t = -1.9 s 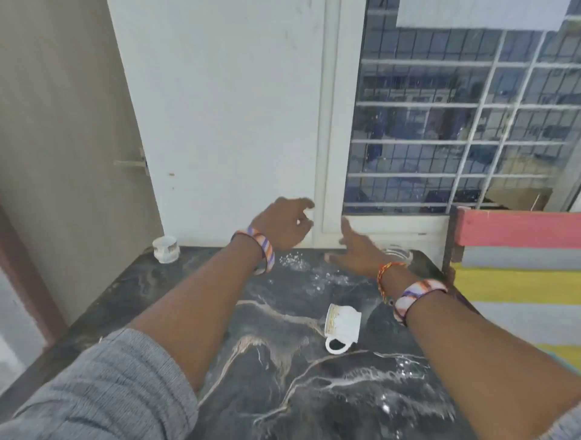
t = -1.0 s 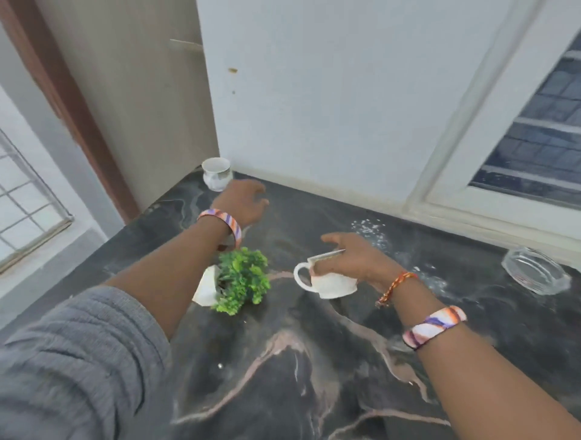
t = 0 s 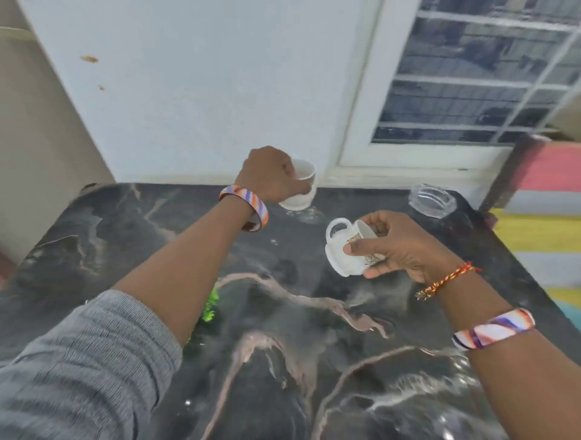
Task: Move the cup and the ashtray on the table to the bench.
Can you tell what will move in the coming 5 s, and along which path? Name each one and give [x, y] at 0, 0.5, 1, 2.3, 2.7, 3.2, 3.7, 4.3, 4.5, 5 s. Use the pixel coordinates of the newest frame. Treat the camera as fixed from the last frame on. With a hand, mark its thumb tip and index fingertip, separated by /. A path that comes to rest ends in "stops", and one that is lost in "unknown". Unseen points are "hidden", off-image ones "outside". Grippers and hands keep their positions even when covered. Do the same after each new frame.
white teacup: [352, 249] outside outside outside outside stops
white teacup: [299, 185] outside outside outside outside outside stops
clear glass ashtray: [432, 201] [432, 201] [432, 201] [432, 201] [432, 201] [432, 201] [432, 201] [432, 201] [433, 200] [371, 208]
left hand: [312, 183]/[292, 186] outside outside outside outside outside outside [482, 240]/[465, 233] [447, 233]/[434, 228] [254, 233]/[241, 230]
right hand: [343, 253]/[350, 231] outside outside outside outside outside outside [461, 222]/[451, 204] [449, 219]/[438, 210] [393, 226]/[380, 214]

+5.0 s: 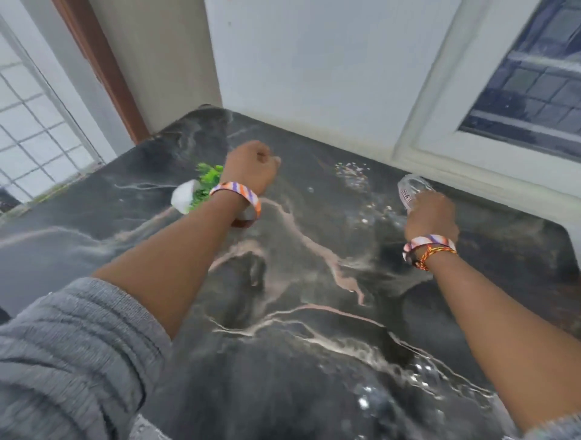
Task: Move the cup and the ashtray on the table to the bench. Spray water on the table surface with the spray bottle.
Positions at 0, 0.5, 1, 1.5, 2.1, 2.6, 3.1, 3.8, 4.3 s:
clear glass ashtray: [415, 191] [346, 197] [457, 246] outside outside outside outside stops
small green plant in white pot: [198, 191] [212, 193] [351, 201] outside outside outside outside stops
left hand: [274, 155]/[269, 153] [192, 199]/[194, 192] [327, 227]/[326, 192] outside outside outside outside outside outside
right hand: [422, 212]/[418, 198] [351, 214]/[348, 200] [468, 277]/[462, 253] outside outside outside outside outside outside

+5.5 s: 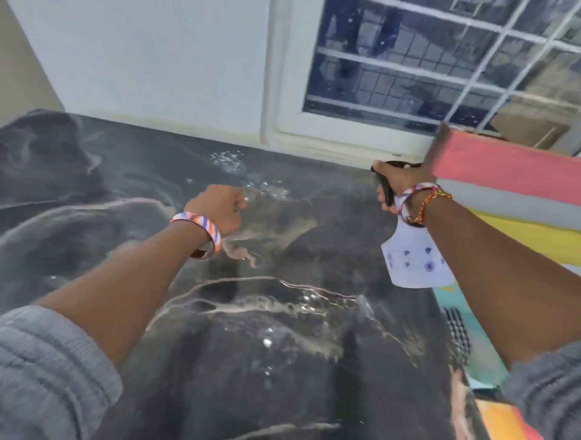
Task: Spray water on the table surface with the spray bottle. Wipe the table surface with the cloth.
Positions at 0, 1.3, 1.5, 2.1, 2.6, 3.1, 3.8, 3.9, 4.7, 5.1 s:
white spray bottle with black trigger: [413, 245] [204, 332] [258, 408] outside outside [409, 269] [544, 320] [538, 334] [486, 356] [478, 354]
checkered cloth: [457, 334] [457, 334] [457, 334] [457, 334] [457, 334] [457, 334] [457, 334] [457, 334] [442, 328] [461, 316]
left hand: [227, 213]/[242, 204] outside [3, 283]/[24, 280] [185, 352]/[201, 337] [249, 289]/[252, 296] [260, 201]/[263, 204] [482, 270]/[485, 267] [486, 291]/[490, 286] [436, 315]/[424, 309] [456, 296]/[459, 301]
right hand: [369, 162]/[376, 178] [83, 239]/[111, 271] [148, 295]/[176, 323] [423, 425]/outside [427, 280]/[427, 306] [369, 169]/[374, 192] [570, 267]/[528, 275] [547, 287]/[521, 283] [481, 352]/[469, 335] [470, 351]/[465, 339]

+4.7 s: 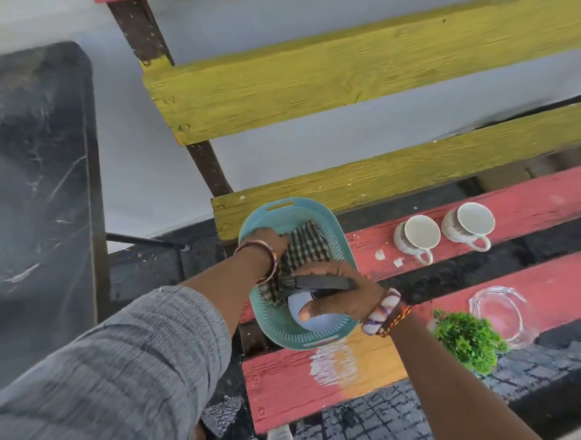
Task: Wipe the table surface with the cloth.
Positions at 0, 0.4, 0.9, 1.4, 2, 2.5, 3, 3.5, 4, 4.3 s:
white spray bottle with black trigger: [316, 304] [313, 299] [302, 297] stops
checkered cloth: [298, 255] [294, 245] [238, 200] outside hidden hidden hidden hidden hidden outside
left hand: [279, 246]/[272, 238] [273, 222]/[292, 220] [223, 163]/[251, 136] unknown
right hand: [299, 308]/[288, 284] [296, 303]/[288, 288] [318, 313]/[327, 257] [119, 286]/[183, 251] unknown

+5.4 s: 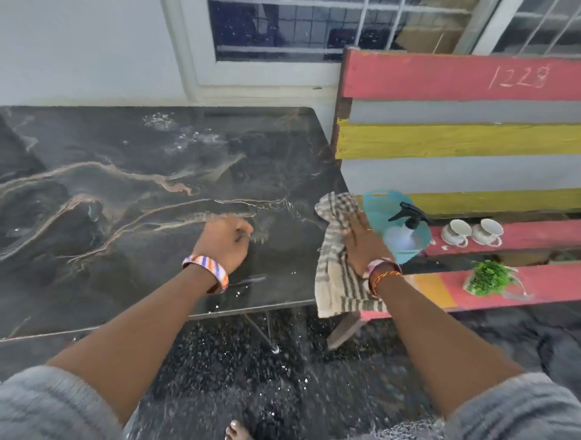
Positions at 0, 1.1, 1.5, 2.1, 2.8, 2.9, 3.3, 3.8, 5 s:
checkered cloth: [345, 256] [166, 284] [334, 272] [331, 192] [220, 131] [194, 131] [112, 133] [164, 143] [70, 206]
left hand: [239, 233]/[249, 229] [111, 204]/[126, 205] [199, 201]/[211, 202] [255, 139]/[263, 140] [143, 114]/[151, 109] [124, 113]/[132, 108] [74, 118]/[78, 121] [151, 136]/[147, 121] [62, 204]/[46, 182]
right hand: [346, 232]/[347, 212] [172, 285]/[188, 253] [331, 253]/[356, 245] [325, 157]/[340, 154] [198, 118]/[205, 107] [172, 120]/[178, 108] [86, 135]/[80, 124] [161, 139]/[162, 125] [79, 215]/[90, 189]

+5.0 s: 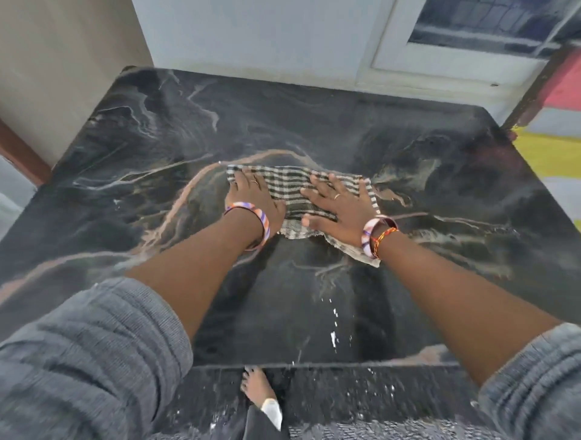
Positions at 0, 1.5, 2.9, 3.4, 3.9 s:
checkered cloth: [300, 207] [42, 315] outside [548, 249] [431, 304]
left hand: [279, 201]/[254, 171] outside/[36, 253] [83, 427]/[141, 361] outside/[544, 249] [350, 264]/[350, 258]
right hand: [302, 218]/[300, 186] [4, 379]/[48, 340] outside outside/[575, 236] [401, 280]/[441, 262]

